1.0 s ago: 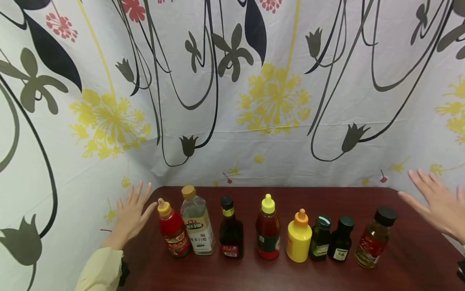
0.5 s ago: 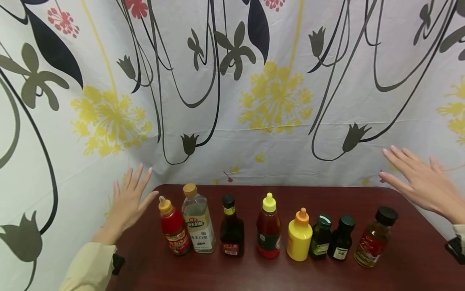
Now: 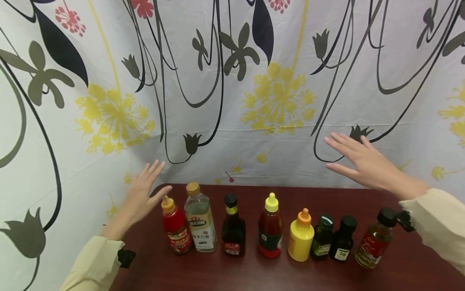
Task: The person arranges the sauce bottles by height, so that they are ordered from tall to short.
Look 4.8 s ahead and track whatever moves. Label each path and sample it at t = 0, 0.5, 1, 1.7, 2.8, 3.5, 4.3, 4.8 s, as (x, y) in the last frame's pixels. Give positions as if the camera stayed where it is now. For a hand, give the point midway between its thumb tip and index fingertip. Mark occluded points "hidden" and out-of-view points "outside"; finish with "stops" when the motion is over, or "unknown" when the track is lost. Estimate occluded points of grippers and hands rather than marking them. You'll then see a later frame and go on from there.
clear vinegar bottle with tan cap: (200, 220) (200, 220) (200, 220) (199, 219) (201, 218) (209, 201) (209, 190) (208, 189)
left hand: (172, 174) (178, 184) (181, 194) (181, 200) stops
right hand: (331, 154) (270, 155) (222, 168) (191, 188) (194, 192) (204, 176) (206, 167) (204, 167)

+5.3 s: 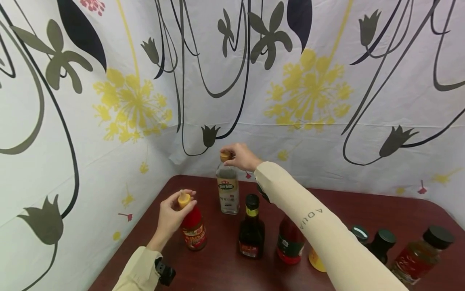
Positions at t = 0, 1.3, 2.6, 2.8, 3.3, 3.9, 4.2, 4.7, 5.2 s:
clear vinegar bottle with tan cap: (228, 186) (231, 173) stops
bright red chili sauce bottle with orange nozzle: (193, 224) (193, 225) (193, 225) (193, 226) (193, 227) (197, 220) (208, 212) (232, 206) (249, 200)
dark red squeeze bottle with yellow nozzle: (291, 240) (291, 240) (298, 240) stops
left hand: (198, 197) (197, 199) (195, 199) (198, 199) (199, 201) (206, 194) (218, 184) (243, 182) (263, 182)
right hand: (225, 158) (247, 138) (300, 208) (299, 209) stops

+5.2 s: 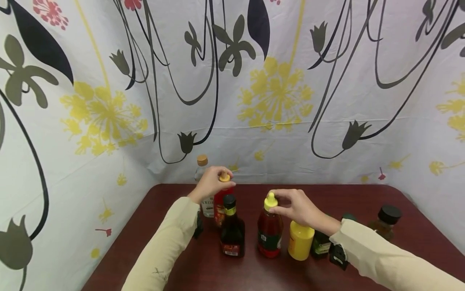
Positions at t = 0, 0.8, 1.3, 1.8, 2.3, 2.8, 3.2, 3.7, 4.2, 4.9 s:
bright red chili sauce bottle with orange nozzle: (224, 199) (232, 192) (234, 192) (234, 192) stops
left hand: (238, 181) (244, 175) (245, 176) (244, 174) (241, 171) (240, 163) (233, 164) (237, 182) (241, 204) (241, 210)

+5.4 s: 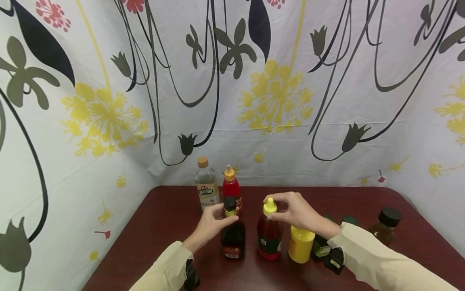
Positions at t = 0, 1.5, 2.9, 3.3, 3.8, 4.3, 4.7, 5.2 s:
dark red squeeze bottle with yellow nozzle: (270, 232) (254, 195) (250, 193) (259, 190) stops
right hand: (269, 211) (254, 172) (254, 169) (256, 160) (272, 140) (324, 143) (378, 166) (391, 209)

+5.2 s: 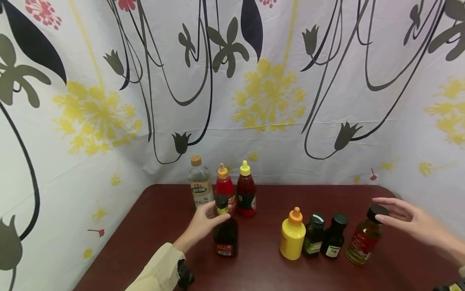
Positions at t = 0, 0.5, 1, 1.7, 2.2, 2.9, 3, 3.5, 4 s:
dark sauce bottle with black cap and yellow neck band: (225, 229) (226, 229) (226, 229) (249, 213) (265, 206) (270, 201) stops
oil bottle with red label and wide black cap: (365, 236) (374, 239) (372, 239) (372, 237) (374, 235) (379, 236) (380, 235) (380, 231) (374, 229)
left hand: (233, 208) (233, 208) (233, 204) (259, 189) (278, 185) (280, 179) (280, 179) (276, 175) (278, 176)

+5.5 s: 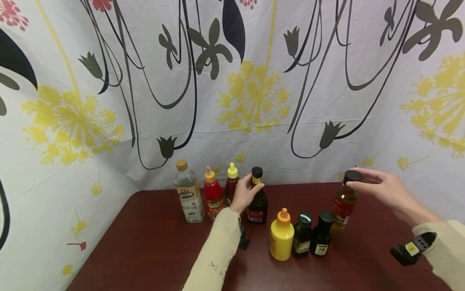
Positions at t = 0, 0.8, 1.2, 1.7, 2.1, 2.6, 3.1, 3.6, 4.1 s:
oil bottle with red label and wide black cap: (345, 201) (293, 188) (280, 192) stops
left hand: (265, 177) (265, 177) (265, 177) (264, 177) (265, 177) (266, 178) (265, 178) (255, 175) (264, 189)
right hand: (354, 177) (299, 164) (284, 170) (281, 174) (280, 175) (285, 173) (296, 168) (311, 175) (323, 201)

